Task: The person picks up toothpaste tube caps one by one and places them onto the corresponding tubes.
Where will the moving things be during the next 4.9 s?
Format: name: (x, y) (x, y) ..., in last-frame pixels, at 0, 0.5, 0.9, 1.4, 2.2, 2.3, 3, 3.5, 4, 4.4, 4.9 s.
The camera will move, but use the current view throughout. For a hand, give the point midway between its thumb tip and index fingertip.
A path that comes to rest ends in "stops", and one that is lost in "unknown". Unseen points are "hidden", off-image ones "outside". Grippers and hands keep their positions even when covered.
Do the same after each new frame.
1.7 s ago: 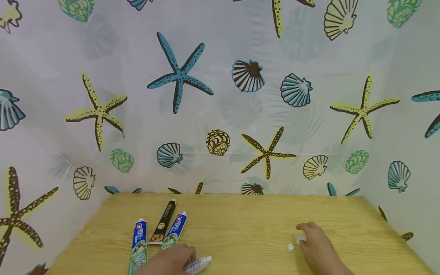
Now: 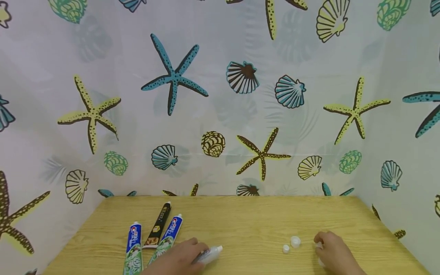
white and green toothpaste tube: (203, 258) (210, 252) (220, 246) (230, 240) (229, 234) (230, 234) (238, 230) (240, 228) (234, 229) (233, 230) (237, 225)
large white toothpaste cap: (296, 241) (296, 241) (296, 241) (296, 241) hidden hidden (306, 236) (278, 226) (261, 224) (258, 224) (262, 219)
small white toothpaste cap: (286, 248) (286, 248) (286, 248) (286, 248) (296, 248) (297, 248) (299, 249) hidden hidden hidden hidden
left hand: (198, 247) (206, 240) (215, 233) (224, 227) (220, 225) (220, 225) (226, 223) (227, 221) (221, 221) (220, 223) (223, 219)
right hand: (293, 234) (295, 236) (294, 233) (268, 231) (276, 238) (277, 238) (281, 226) (256, 215) (240, 215) (238, 215) (242, 209)

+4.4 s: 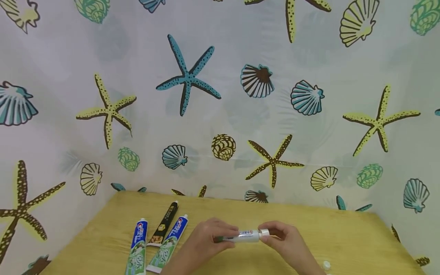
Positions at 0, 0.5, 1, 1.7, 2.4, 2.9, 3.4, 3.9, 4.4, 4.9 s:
large white toothpaste cap: (264, 233) (269, 228) (270, 231) (268, 234) (269, 235) (271, 236) stops
right hand: (244, 221) (248, 216) (251, 218) (246, 222) (251, 220) (254, 221) stops

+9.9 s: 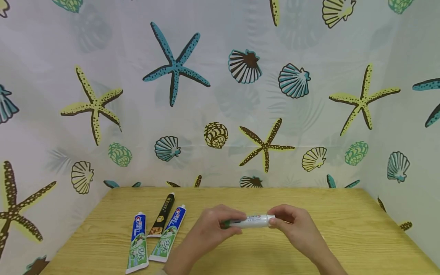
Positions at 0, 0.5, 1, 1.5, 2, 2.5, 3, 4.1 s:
left hand: (232, 216) (233, 219) (228, 218) (227, 212) (228, 207) (228, 209) (226, 211) (200, 195)
right hand: (251, 209) (252, 209) (254, 207) (254, 205) (254, 205) (253, 205) (253, 207) (277, 202)

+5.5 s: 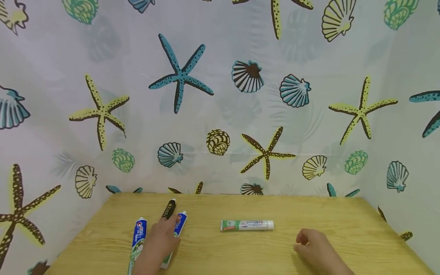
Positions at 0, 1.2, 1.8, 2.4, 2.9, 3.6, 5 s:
blue and green toothpaste tube: (173, 239) (187, 238) (196, 223) (215, 221) (230, 217) (243, 225) (242, 226)
small white toothpaste cap: hidden (294, 234) (289, 228) (284, 226) (280, 222) (274, 223) (271, 226)
left hand: (173, 220) (187, 225) (196, 213) (211, 212) (224, 213) (231, 221) (231, 221)
right hand: (277, 234) (273, 223) (270, 217) (264, 213) (261, 210) (258, 211) (255, 213)

